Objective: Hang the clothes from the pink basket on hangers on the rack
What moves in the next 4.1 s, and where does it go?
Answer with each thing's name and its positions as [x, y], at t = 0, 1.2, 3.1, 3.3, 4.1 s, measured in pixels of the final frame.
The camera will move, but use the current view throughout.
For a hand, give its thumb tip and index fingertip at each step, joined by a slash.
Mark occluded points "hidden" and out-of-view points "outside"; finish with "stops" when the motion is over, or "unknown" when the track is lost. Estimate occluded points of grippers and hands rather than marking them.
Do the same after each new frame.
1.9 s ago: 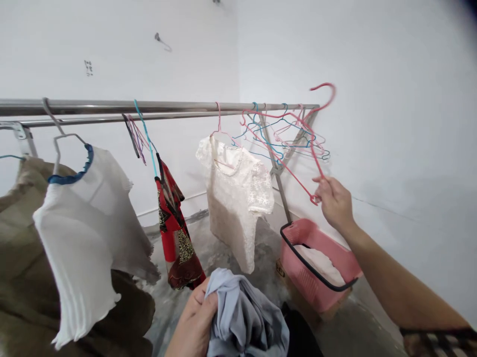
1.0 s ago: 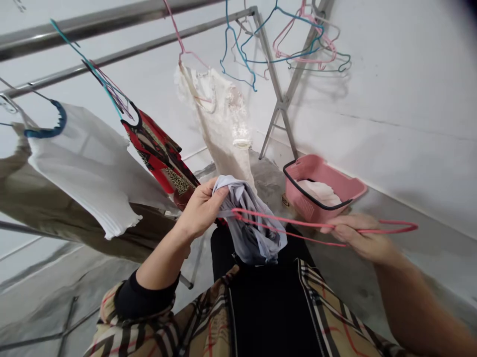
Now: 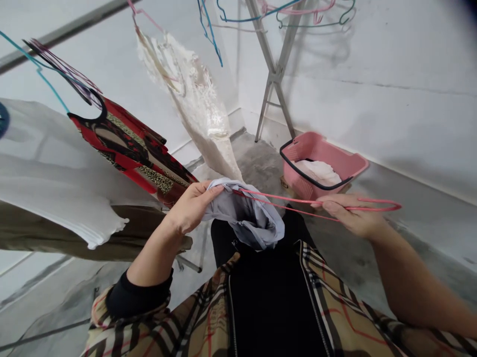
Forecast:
coral red hanger: [306, 205] [293, 213] hidden [342, 196] hidden
light blue-gray hoodie: [247, 213] [240, 205] [274, 183] [275, 179] [282, 272]
left hand: [228, 187]/[230, 192] [225, 196]/[233, 186] [244, 194]/[235, 188] [233, 186]/[233, 188] [253, 264]/[271, 247]
right hand: [322, 202]/[309, 206] [308, 209]/[302, 219] unknown

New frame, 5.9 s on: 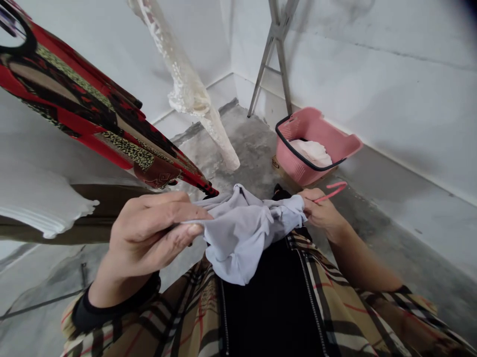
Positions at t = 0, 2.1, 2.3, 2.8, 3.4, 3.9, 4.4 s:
coral red hanger: [317, 199] [242, 176] [236, 175] [247, 190] [231, 185] [221, 178] [233, 189]
light blue-gray hoodie: [246, 228] [230, 201] [223, 202] [227, 207] [227, 202] [232, 197] [245, 197]
left hand: [209, 222]/[218, 217] [198, 194]/[200, 187] [195, 193]/[196, 187] [202, 203]/[206, 197] [192, 203]/[196, 196] [184, 199]/[185, 194] [196, 204]/[197, 205]

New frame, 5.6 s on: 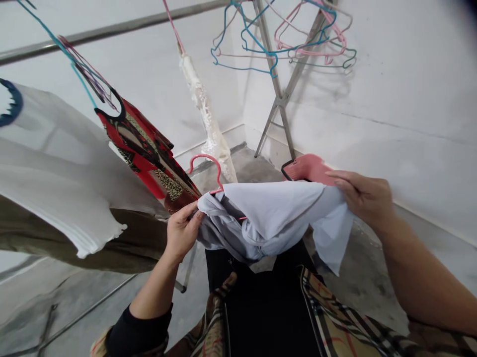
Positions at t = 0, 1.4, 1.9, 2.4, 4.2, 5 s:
coral red hanger: [221, 193] [302, 95] outside [188, 1] hidden hidden
light blue-gray hoodie: [272, 218] [329, 185] [266, 110] [232, 62] stops
blue hanger: [242, 48] [242, 48] [242, 48] [242, 48] [284, 171] [258, 148]
left hand: [204, 209]/[206, 202] [222, 200]/[223, 192] [232, 220]/[235, 213] [226, 226]/[230, 219] [271, 212]/[270, 216] unknown
right hand: [334, 180]/[324, 175] [408, 114]/[403, 123] outside [232, 11]/[244, 26] [303, 179]/[303, 180] [317, 159]/[314, 161]

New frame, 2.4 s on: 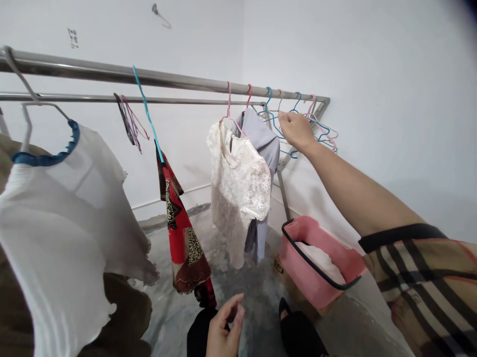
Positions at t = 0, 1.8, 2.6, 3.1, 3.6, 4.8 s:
blue hanger: [271, 121] [304, 237] [278, 207] [263, 190] [247, 207] [246, 205]
white ribbed top: hidden [318, 243] [320, 239] [285, 183] [263, 194] [246, 190]
left hand: [244, 310]/[244, 297] [288, 288]/[286, 295] unknown
right hand: [278, 119]/[280, 126] [309, 244]/[309, 246] [320, 225]/[317, 225] [295, 173]/[293, 172] [264, 186]/[259, 186] [261, 172]/[254, 178]

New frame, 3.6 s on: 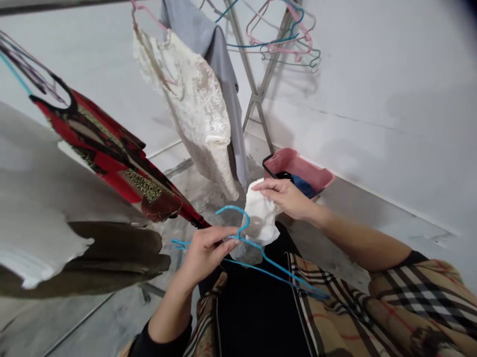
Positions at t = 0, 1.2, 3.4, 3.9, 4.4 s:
blue hanger: [246, 253] [237, 209] hidden [264, 212] [269, 187]
white ribbed top: [261, 211] [235, 213] [223, 222] [245, 233] [237, 223]
left hand: [237, 240]/[241, 233] [259, 240]/[234, 224] [220, 195]/[223, 202] [239, 206]/[242, 202] [229, 201]/[236, 191]

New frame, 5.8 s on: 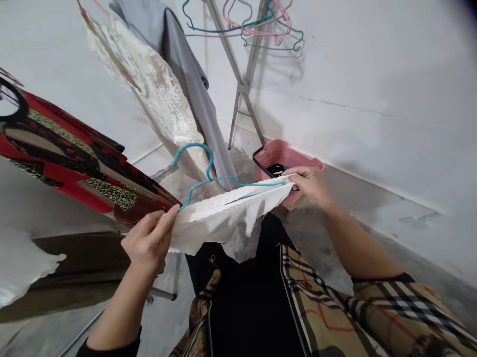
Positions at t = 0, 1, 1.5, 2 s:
blue hanger: [220, 190] [254, 173] [263, 175] [300, 104]
white ribbed top: [227, 216] [253, 212] [257, 215] [311, 181]
left hand: [171, 217]/[177, 207] [177, 210]/[178, 202] [165, 204]/[168, 197] [193, 221]/[197, 214]
right hand: [289, 179]/[281, 176] [310, 189]/[302, 186] [319, 193]/[312, 189] [360, 134]/[357, 129]

